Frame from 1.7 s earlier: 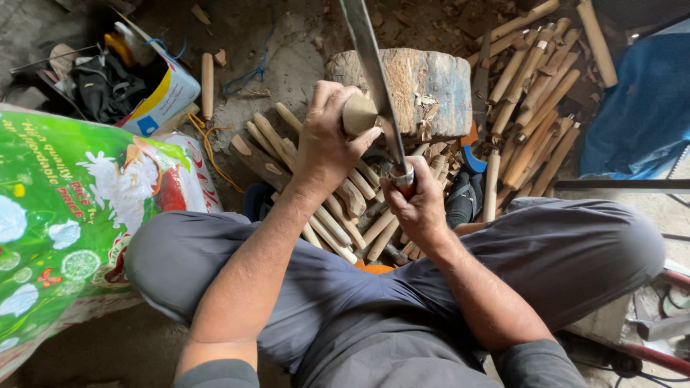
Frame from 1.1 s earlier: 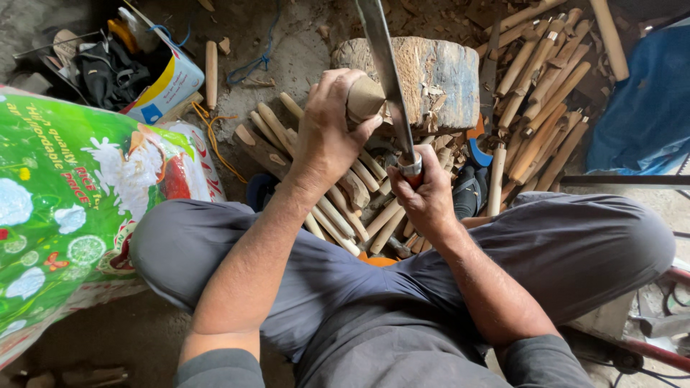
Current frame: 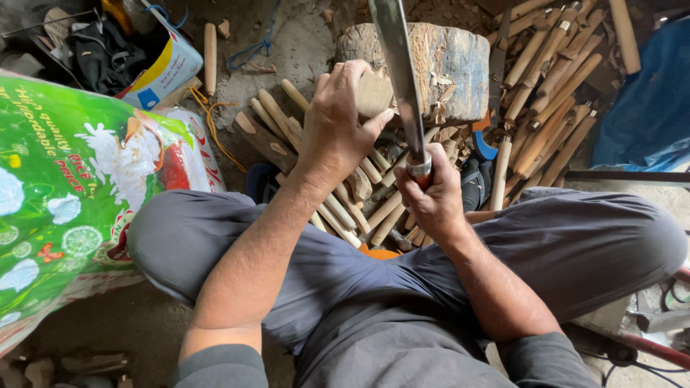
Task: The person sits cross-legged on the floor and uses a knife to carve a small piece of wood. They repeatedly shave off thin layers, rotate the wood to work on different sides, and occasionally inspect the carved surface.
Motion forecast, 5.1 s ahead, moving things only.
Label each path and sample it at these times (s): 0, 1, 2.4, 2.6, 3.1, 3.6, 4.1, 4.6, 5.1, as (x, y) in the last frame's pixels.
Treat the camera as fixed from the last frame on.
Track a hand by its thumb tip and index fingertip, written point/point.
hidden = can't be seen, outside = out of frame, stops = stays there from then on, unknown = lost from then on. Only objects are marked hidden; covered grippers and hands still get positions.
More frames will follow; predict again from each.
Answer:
large knife with orange-brown handle: (406, 95) (435, 91) (399, 96) (406, 90) (416, 87) (398, 92) (397, 91) (401, 90) (397, 95)
faceted piece of pale wood: (373, 95) (395, 83) (359, 83) (362, 95) (361, 88) (366, 91) (365, 79) (366, 70) (364, 81)
left hand: (390, 115)/(368, 72) (389, 111)/(382, 63) (369, 101)/(355, 60) (371, 105)/(355, 62) (366, 102)/(349, 60) (379, 91)/(362, 51) (351, 99)/(352, 52) (380, 98)/(359, 57) (375, 103)/(359, 64)
right hand: (397, 169)/(410, 164) (412, 160)/(432, 156) (387, 168)/(396, 160) (408, 173)/(418, 169) (414, 168)/(427, 163) (410, 164)/(417, 156) (409, 176)/(407, 161) (400, 165)/(406, 159) (398, 165)/(403, 157)

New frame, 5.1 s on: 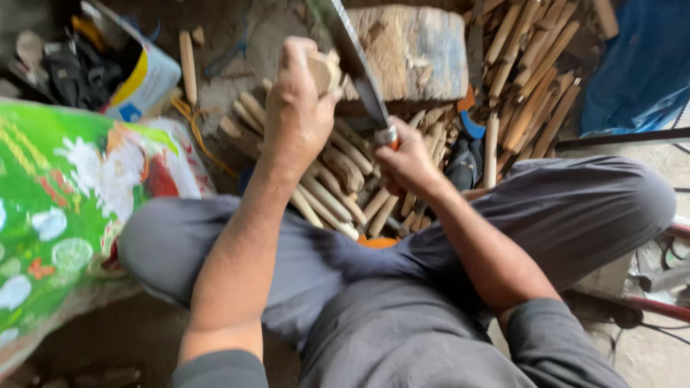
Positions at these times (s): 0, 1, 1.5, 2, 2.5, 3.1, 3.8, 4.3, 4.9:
large knife with orange-brown handle: (363, 84) (358, 71) (355, 79) (358, 64) (390, 68) (379, 69) (376, 77) (366, 74) (374, 91)
faceted piece of pale wood: (325, 73) (330, 79) (333, 92) (331, 73) (334, 71) (341, 77) (343, 81) (339, 77) (321, 70)
left hand: (341, 94)/(316, 57) (343, 92)/(318, 50) (344, 102)/(319, 60) (344, 93)/(317, 50) (350, 91)/(324, 45) (362, 90)/(336, 47) (361, 92)/(339, 55) (355, 72)/(340, 24) (332, 93)/(310, 51)
right hand: (374, 154)/(378, 146) (375, 139)/(384, 137) (380, 145)/(387, 137) (384, 135)/(392, 129) (385, 146)/(400, 148) (377, 149)/(392, 147) (376, 149)/(388, 145) (379, 139)/(390, 130) (383, 158)/(391, 151)

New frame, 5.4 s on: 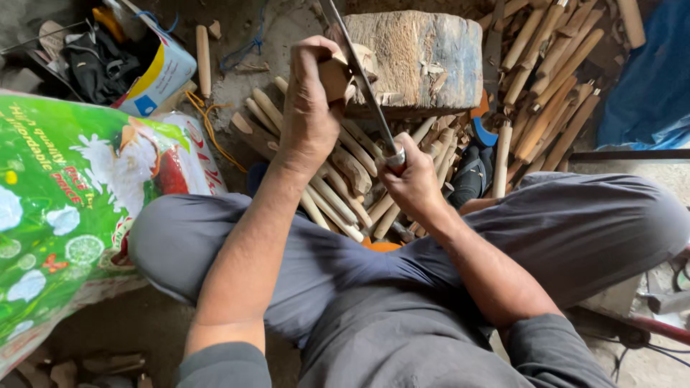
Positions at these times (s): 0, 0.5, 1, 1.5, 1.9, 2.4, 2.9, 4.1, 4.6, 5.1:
large knife with orange-brown handle: (364, 86) (346, 96) (347, 93) (350, 94) (353, 91) (359, 90) (375, 85) (412, 62) (400, 69) (418, 85)
faceted piece of pale wood: (339, 75) (334, 84) (328, 82) (336, 92) (338, 86) (342, 88) (346, 89) (345, 75) (351, 79) (337, 67)
left hand: (346, 90)/(333, 55) (342, 85)/(333, 58) (348, 86)/(321, 52) (343, 87)/(328, 58) (334, 93)/(329, 60) (352, 88)/(328, 64) (354, 87)/(338, 55) (360, 87)/(332, 54) (350, 90)/(338, 59) (347, 83)/(315, 53)
right hand: (380, 161)/(390, 160) (376, 161)/(382, 157) (376, 158)/(382, 156) (380, 159)/(387, 155) (385, 152)/(390, 148) (384, 158)/(390, 152) (394, 154)/(394, 154) (405, 147)/(408, 140) (399, 149)/(406, 147) (402, 148)/(413, 144)

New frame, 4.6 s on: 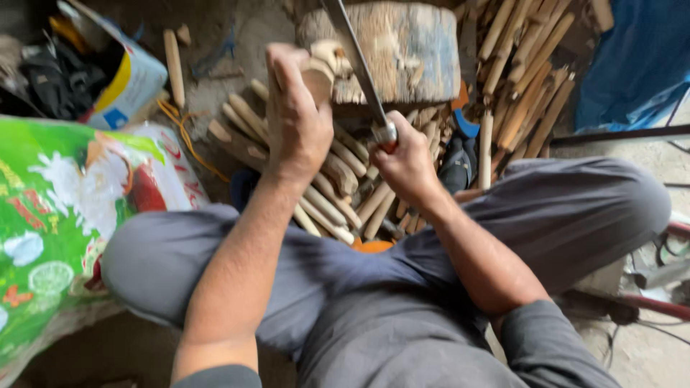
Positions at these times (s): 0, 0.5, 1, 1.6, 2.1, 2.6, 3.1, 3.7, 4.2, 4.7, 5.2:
large knife with orange-brown handle: (361, 73) (385, 88) (351, 74) (335, 66) (260, 132) (244, 147) (244, 147) (244, 147) (333, 83) (369, 55) outside
faceted piece of pale wood: (321, 73) (306, 60) (297, 66) (319, 86) (323, 85) (337, 72) (333, 74) (329, 78) (290, 58) (310, 35) (323, 28)
left hand: (323, 85)/(305, 53) (318, 77)/(281, 47) (288, 67)/(286, 34) (292, 69)/(312, 37) (292, 65)/(308, 41) (318, 84)/(329, 54) (313, 78)/(330, 64) (304, 72)/(327, 75) (260, 33)/outside outside outside
right hand: (378, 143)/(385, 140) (382, 141)/(392, 136) (394, 121)/(409, 108) (385, 124)/(397, 97) (375, 133)/(359, 111) (353, 157)/(369, 99) (345, 156)/(370, 110) (346, 156)/(364, 118) (384, 142)/(399, 95) (392, 148)/(398, 140) (387, 128)/(401, 121)

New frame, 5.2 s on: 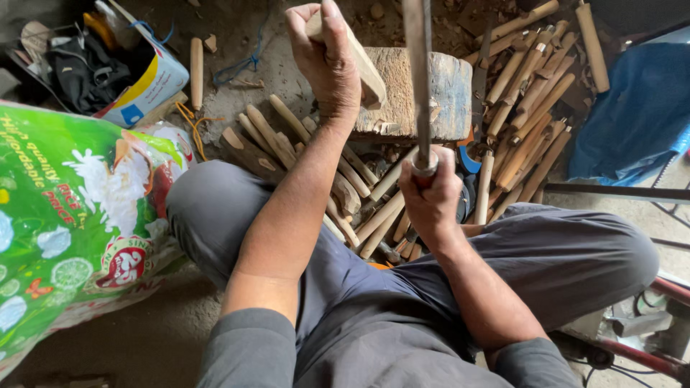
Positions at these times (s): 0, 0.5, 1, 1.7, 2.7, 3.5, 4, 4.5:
large knife with orange-brown handle: (422, 81) (431, 83) (425, 86) (429, 94) (407, 89) (370, 99) (392, 108) (394, 113)
faceted piece of pale wood: (358, 63) (361, 56) (365, 60) (355, 57) (345, 57) (338, 65) (331, 53) (345, 68)
left hand: (330, 12)/(327, 15) (331, 17)/(320, 5) (338, 21)/(323, 2) (325, 21)/(315, 14) (305, 14)/(303, 6) (300, 44)/(325, 27) (327, 51)/(320, 23) (346, 68)/(330, 39)
right hand: (406, 162)/(421, 157) (417, 156)/(435, 150) (415, 159)/(428, 150) (420, 162)/(421, 153) (403, 171)/(410, 167) (391, 156)/(406, 136) (390, 155)/(397, 151) (407, 155)/(420, 157)

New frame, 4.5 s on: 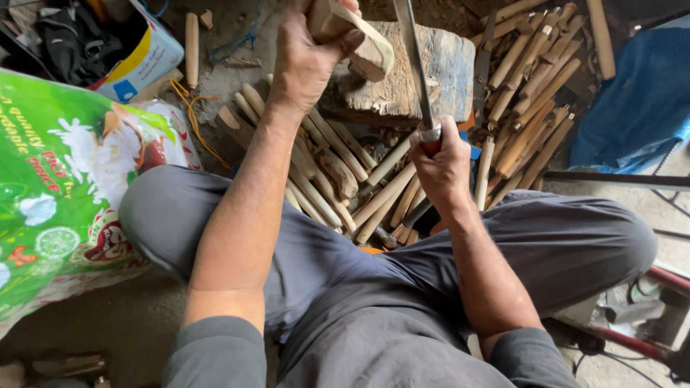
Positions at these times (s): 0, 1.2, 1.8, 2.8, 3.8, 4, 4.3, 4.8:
large knife with orange-brown handle: (416, 67) (428, 61) (434, 73) (430, 75) (421, 68) (443, 65) (410, 75) (397, 53)
faceted piece of pale wood: (356, 38) (364, 40) (364, 50) (364, 38) (363, 33) (350, 35) (343, 44) (335, 67)
left hand: (357, 37)/(342, 6) (383, 45)/(355, 14) (385, 53)/(358, 9) (379, 55)/(345, 0) (364, 53)/(338, 3) (353, 48)/(324, 6) (339, 45)/(314, 29) (278, 20)/(271, 18)
right hand: (414, 134)/(427, 135) (426, 132)/(434, 132) (423, 135)/(434, 131) (420, 127)/(431, 123) (417, 141)/(421, 132) (427, 133)/(433, 126) (407, 140)/(413, 132) (406, 112)/(424, 88)

